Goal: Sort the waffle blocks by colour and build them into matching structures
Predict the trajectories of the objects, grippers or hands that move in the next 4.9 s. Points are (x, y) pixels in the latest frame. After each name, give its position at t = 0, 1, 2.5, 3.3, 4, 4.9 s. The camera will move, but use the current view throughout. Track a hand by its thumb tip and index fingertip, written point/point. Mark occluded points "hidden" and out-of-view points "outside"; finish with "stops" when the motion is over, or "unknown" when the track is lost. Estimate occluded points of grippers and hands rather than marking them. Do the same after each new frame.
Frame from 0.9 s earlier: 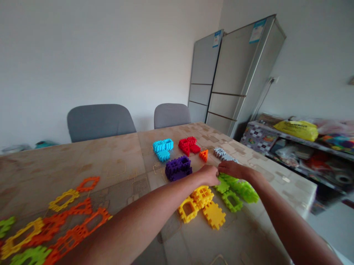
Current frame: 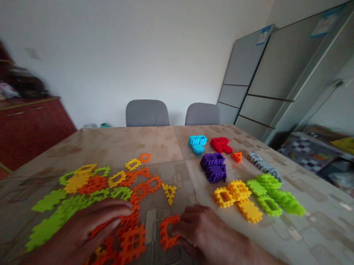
orange square frame block: (170, 232) (169, 234) (181, 224) (171, 233) (172, 235) (180, 233)
orange window block: (133, 242) (122, 248) outside outside stops
left hand: (114, 217)/(129, 212) (97, 260)/(131, 236) outside/(155, 227) outside/(154, 244) outside/(163, 242) (93, 210)/(107, 198)
right hand: (178, 241)/(176, 246) (164, 255)/(165, 214) (175, 243)/(176, 218) outside/(161, 221) (172, 261)/(163, 228) (187, 253)/(170, 216)

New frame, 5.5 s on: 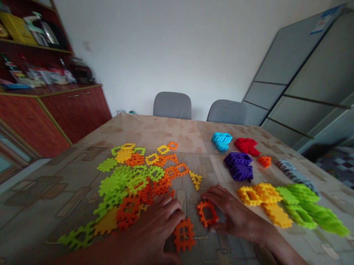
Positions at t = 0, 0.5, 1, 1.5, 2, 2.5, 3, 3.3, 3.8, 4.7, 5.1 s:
orange square frame block: (181, 169) (181, 169) (181, 169) (183, 169) (181, 174) (178, 220) (177, 224) (170, 228) (186, 214) (209, 212) (208, 213)
left hand: outside/(186, 221) (175, 250)/(182, 220) (177, 244)/(184, 211) (187, 173)/(187, 165) (181, 181)/(189, 160) (176, 230)/(187, 205) (175, 235)/(186, 205) (163, 239)/(191, 215) (186, 233)/(191, 199) (179, 225)/(188, 199) (153, 193)/(161, 185)
right hand: (210, 233)/(200, 200) (210, 227)/(204, 209) (211, 228)/(203, 207) (212, 228)/(203, 206) (212, 229)/(203, 207) (212, 228)/(204, 207) (213, 229)/(203, 206) (213, 228)/(203, 207) (212, 213)/(207, 199) (215, 236)/(204, 197) (214, 230)/(204, 209)

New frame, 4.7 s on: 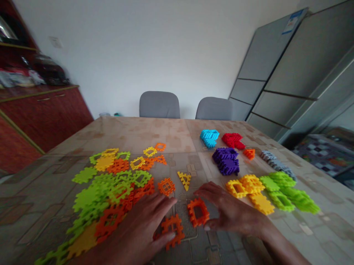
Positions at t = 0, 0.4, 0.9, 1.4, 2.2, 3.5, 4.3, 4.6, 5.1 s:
orange window block: (166, 187) (166, 187) (168, 186) (167, 234) (173, 234) stops
left hand: (168, 229)/(176, 200) (137, 201)/(146, 191) (163, 190)/(172, 178) (174, 226)/(174, 231) (165, 221)/(177, 213) (171, 252)/(182, 209) (138, 176)/(147, 168) (138, 177)/(149, 170) (140, 205)/(154, 181)
right hand: (204, 234)/(193, 197) (203, 228)/(193, 209) (202, 233)/(191, 204) (200, 204)/(194, 190) (202, 203)/(194, 192) (204, 228)/(195, 207) (205, 224)/(195, 206) (204, 222)/(194, 205) (203, 230)/(193, 203)

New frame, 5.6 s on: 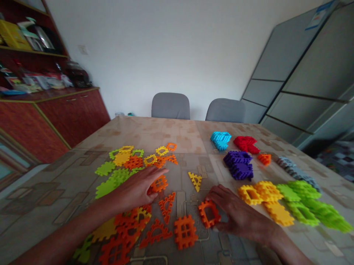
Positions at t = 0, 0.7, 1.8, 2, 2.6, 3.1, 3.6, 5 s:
orange square frame block: (209, 213) (209, 213) (210, 217) (216, 212) (263, 155) (280, 167) (276, 170) (273, 172)
orange window block: (185, 233) (185, 233) (186, 230) (186, 223) (235, 191) (270, 169) hidden (265, 171)
orange square frame block: (209, 212) (209, 212) (210, 215) (216, 211) (264, 153) (280, 166) (276, 169) (274, 171)
orange window block: (185, 230) (185, 230) (186, 228) (186, 221) (235, 190) (268, 169) hidden (262, 170)
orange window block: (159, 184) (182, 225) (185, 226) (186, 219) (235, 189) (271, 167) hidden (265, 169)
left hand: (156, 190)/(168, 170) (176, 240)/(195, 203) (177, 241)/(193, 205) (176, 234)/(193, 198) unknown
right hand: (214, 228)/(206, 208) (214, 230)/(206, 208) (217, 235)/(207, 210) (225, 229)/(214, 207) (266, 160)/(261, 151) (284, 174)/(278, 168) (270, 170)/(270, 169) (282, 174)/(269, 168)

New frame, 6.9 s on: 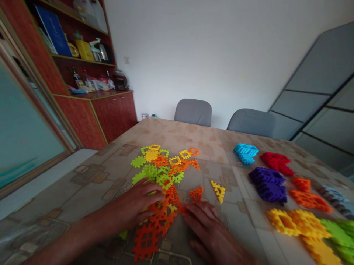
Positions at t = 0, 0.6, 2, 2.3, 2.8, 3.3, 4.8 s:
orange triangle block: (180, 208) (187, 206) (194, 206) (199, 209) (199, 209) (195, 207) (198, 205)
orange arched window block: hidden (161, 212) (148, 246) (148, 250) (182, 246) (175, 254) (175, 239)
orange window block: (147, 241) (147, 241) (146, 251) (147, 255) (161, 256) (175, 257) (174, 242)
right hand: (192, 245)/(179, 217) (178, 254)/(171, 228) (200, 216)/(193, 218) (213, 204)/(204, 202) (224, 198)/(215, 195) (203, 220)/(198, 218) (218, 207)/(212, 189)

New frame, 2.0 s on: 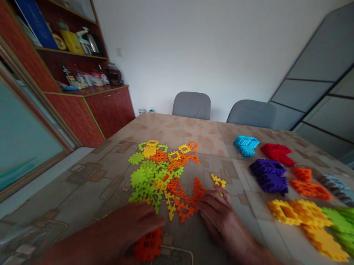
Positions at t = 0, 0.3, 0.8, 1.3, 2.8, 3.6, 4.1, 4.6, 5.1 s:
orange triangle block: (198, 188) (198, 188) (198, 188) (198, 188) (198, 188) (198, 188) (204, 178) (205, 174) hidden
orange triangle block: (195, 201) (200, 203) (200, 203) (195, 202) (198, 199) (198, 199) (197, 191) (201, 192) (204, 194)
orange arched window block: (148, 242) (149, 246) (183, 242) (176, 248) (175, 234) stops
orange window block: (147, 247) (148, 251) (162, 251) (176, 251) (175, 237) stops
left hand: (135, 259)/(164, 222) (139, 260)/(168, 226) (175, 257)/(203, 262) outside/(187, 228) (165, 184)/(175, 182) (164, 173)/(171, 172) (165, 175)/(169, 172) (153, 155)/(158, 153) (160, 161)/(165, 152)
right hand: (201, 210)/(193, 212) (214, 198)/(205, 196) (225, 192)/(215, 189) (204, 214)/(199, 212) (218, 200)/(212, 182) (226, 195)/(214, 180) (206, 216)/(195, 196) (205, 199)/(196, 188) (177, 176)/(171, 165)

